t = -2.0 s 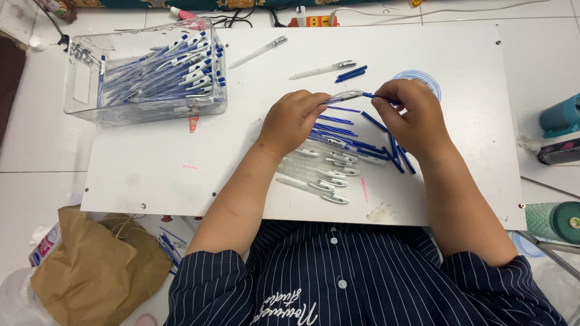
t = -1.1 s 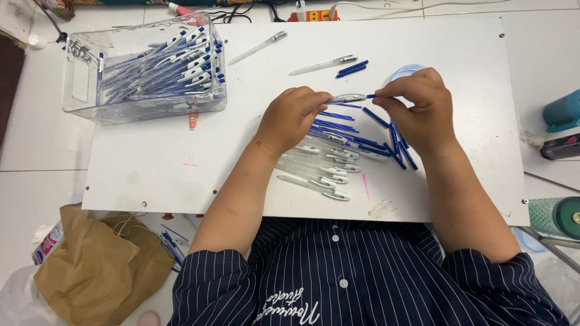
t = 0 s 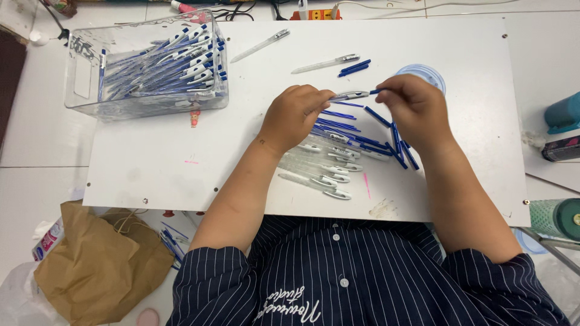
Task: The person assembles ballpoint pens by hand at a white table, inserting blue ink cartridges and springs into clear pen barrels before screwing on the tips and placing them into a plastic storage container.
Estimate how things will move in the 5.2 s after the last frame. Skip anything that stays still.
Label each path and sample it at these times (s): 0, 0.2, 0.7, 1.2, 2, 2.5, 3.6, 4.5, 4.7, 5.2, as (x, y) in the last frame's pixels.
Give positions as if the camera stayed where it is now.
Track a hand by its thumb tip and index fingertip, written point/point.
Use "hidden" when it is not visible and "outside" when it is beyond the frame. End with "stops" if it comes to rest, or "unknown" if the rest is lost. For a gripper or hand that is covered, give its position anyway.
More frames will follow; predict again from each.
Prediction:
clear pen with white clip: (334, 98) (337, 99) (339, 98) (339, 100) (174, 42) hidden hidden hidden hidden hidden
clear pen with white clip: hidden hidden hidden hidden hidden hidden hidden (323, 135) (318, 116) (305, 93)
left hand: (327, 100)/(335, 94) (329, 102)/(335, 97) (330, 101)/(337, 96) (332, 102)/(339, 95) (165, 57)/(172, 41) (158, 59)/(163, 37) (316, 110)/(318, 115) (325, 135)/(325, 139) (319, 116)/(320, 119) (306, 94)/(310, 91)
right hand: (385, 86)/(380, 85) (376, 91)/(371, 92) (381, 85)/(378, 93) (381, 86)/(378, 92) (442, 60)/(437, 48) (419, 68)/(419, 61) (416, 101)/(417, 108) (415, 89)/(416, 93) (406, 84)/(410, 83) (360, 105)/(359, 102)

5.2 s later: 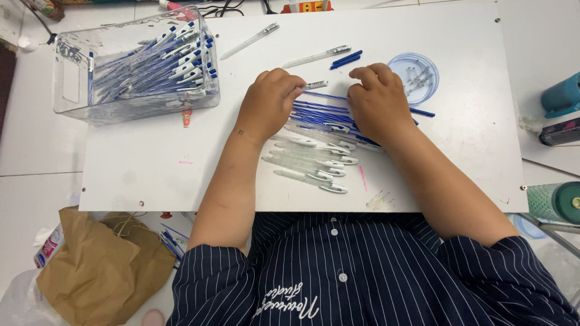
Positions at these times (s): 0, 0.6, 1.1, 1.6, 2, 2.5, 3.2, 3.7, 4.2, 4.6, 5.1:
clear pen with white clip: (297, 88) (291, 81) (296, 78) (296, 76) (315, 89) (321, 97) (320, 93) (309, 87) (302, 90) (279, 76) (298, 82)
blue pen plunger: (371, 108) (371, 108) (371, 108) (364, 89) (361, 87) (353, 97) (357, 91) (359, 83) (359, 100) stops
thin blue ink cartridge: (328, 96) (349, 78) (304, 75) hidden hidden hidden hidden hidden hidden (344, 83) (344, 83)
left hand: (298, 89)/(302, 86) (288, 82)/(297, 79) (296, 83)/(302, 77) (302, 80)/(302, 67) (318, 94)/(322, 81) (325, 102)/(332, 91) (319, 97)/(326, 87) (310, 93)/(317, 79) (286, 90)/(309, 92) (277, 82)/(283, 76) (297, 87)/(304, 79)
right hand: (354, 97)/(353, 95) (388, 76)/(381, 79) (365, 86)/(371, 80) (368, 90)/(367, 86) (368, 85)/(363, 85) (357, 92)/(356, 91) (362, 88)/(358, 85) (375, 86)/(371, 86) (373, 91)/(374, 90) (413, 80)/(412, 73) (404, 73)/(404, 73)

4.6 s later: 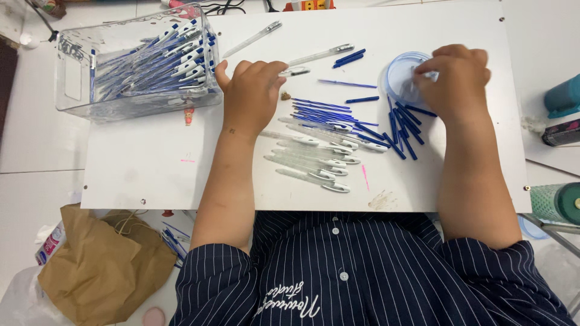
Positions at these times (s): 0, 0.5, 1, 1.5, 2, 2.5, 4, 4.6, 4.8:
clear pen with white clip: (281, 74) (300, 81) (326, 89) (328, 90) (324, 91) (309, 82) (297, 68) (313, 84) (313, 82)
blue pen plunger: (362, 100) (362, 100) (362, 100) (362, 100) (362, 100) (362, 100) (362, 100) (361, 79) (362, 79)
thin blue ink cartridge: (347, 83) (347, 83) (347, 83) (347, 83) (347, 83) (349, 81) (318, 57) hidden hidden
left hand: (279, 80)/(285, 74) (298, 86)/(306, 78) (324, 94)/(331, 85) (326, 96)/(332, 87) (326, 95)/(329, 88) (309, 87)/(313, 78) (300, 75)/(301, 65) (315, 86)/(320, 76) (314, 85)/(319, 74)
right hand: (416, 79)/(415, 72) (406, 72)/(407, 72) (381, 77)/(379, 77) (374, 78)/(372, 80) (360, 87)/(358, 82) (376, 83)/(376, 86) (369, 94)/(371, 84) (379, 80)/(373, 78) (378, 78)/(373, 76)

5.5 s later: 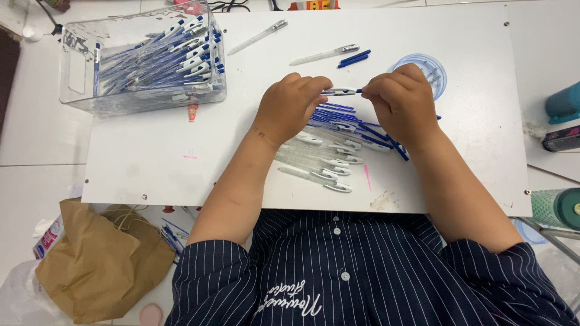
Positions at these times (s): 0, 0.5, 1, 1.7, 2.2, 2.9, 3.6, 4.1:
clear pen with white clip: (324, 92) (328, 92) (331, 93) (330, 95) (172, 41) hidden hidden hidden
clear pen with white clip: (324, 55) (324, 55) (324, 55) (324, 55) (324, 55) (324, 55) (302, 68) (326, 73)
left hand: (324, 97)/(328, 87) (329, 98)/(333, 88) (330, 98)/(335, 87) (332, 98)/(332, 93) (179, 52)/(172, 35) (312, 75)/(320, 52) (283, 79)/(286, 80) (294, 78)/(309, 73)
right hand: (369, 84)/(366, 92) (364, 92)/(365, 86) (368, 84)/(366, 90) (367, 85)/(366, 91) (438, 50)/(436, 42) (436, 59)/(430, 58) (419, 71)/(422, 73) (386, 83)/(377, 83)

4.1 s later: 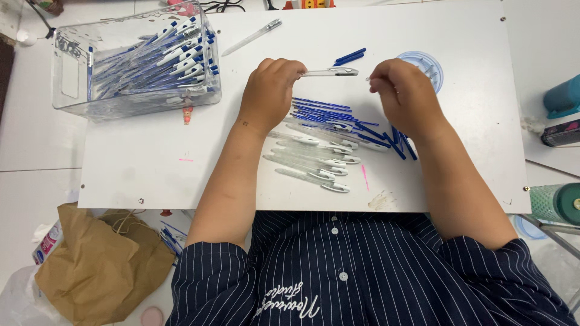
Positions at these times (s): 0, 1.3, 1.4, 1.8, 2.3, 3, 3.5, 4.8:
clear pen with white clip: (321, 72) (300, 48) (300, 48) (303, 51) (305, 60) (288, 43) (313, 65) (318, 75)
blue pen plunger: (348, 61) (348, 61) (348, 61) (348, 61) (348, 61) (348, 61) (353, 83) (362, 73)
thin blue ink cartridge: (322, 102) (320, 102) (321, 104) (333, 87) (369, 58) (289, 41) (315, 64) hidden
left hand: (289, 77)/(304, 73) (287, 67)/(291, 62) (286, 67)/(291, 61) (277, 69)/(290, 62) (272, 72)/(290, 65) (276, 66)/(282, 61) (284, 75)/(296, 78) (291, 79)/(304, 79)
right hand: (381, 81)/(373, 82) (339, 108)/(337, 103) (339, 107)/(338, 107) (365, 87)/(360, 90) (404, 62)/(397, 68) (364, 73)/(369, 42) (368, 79)/(365, 80) (376, 68)/(369, 75)

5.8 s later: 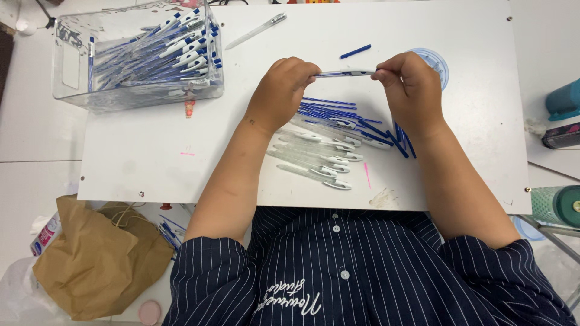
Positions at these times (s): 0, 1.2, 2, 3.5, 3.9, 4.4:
clear pen with white clip: (335, 74) (143, 40) hidden hidden hidden hidden
clear pen with white clip: hidden hidden (319, 121) (330, 89) (331, 92) (340, 101)
left hand: (309, 78)/(318, 74) (140, 50)/(146, 38) (314, 119)/(317, 116) (322, 91)/(326, 88) (322, 94)/(326, 88) (331, 103)/(331, 103)
right hand: (380, 72)/(382, 71) (441, 46)/(434, 43) (425, 55)/(421, 55) (371, 85)/(370, 88) (368, 88)/(370, 82) (364, 82)/(368, 77)

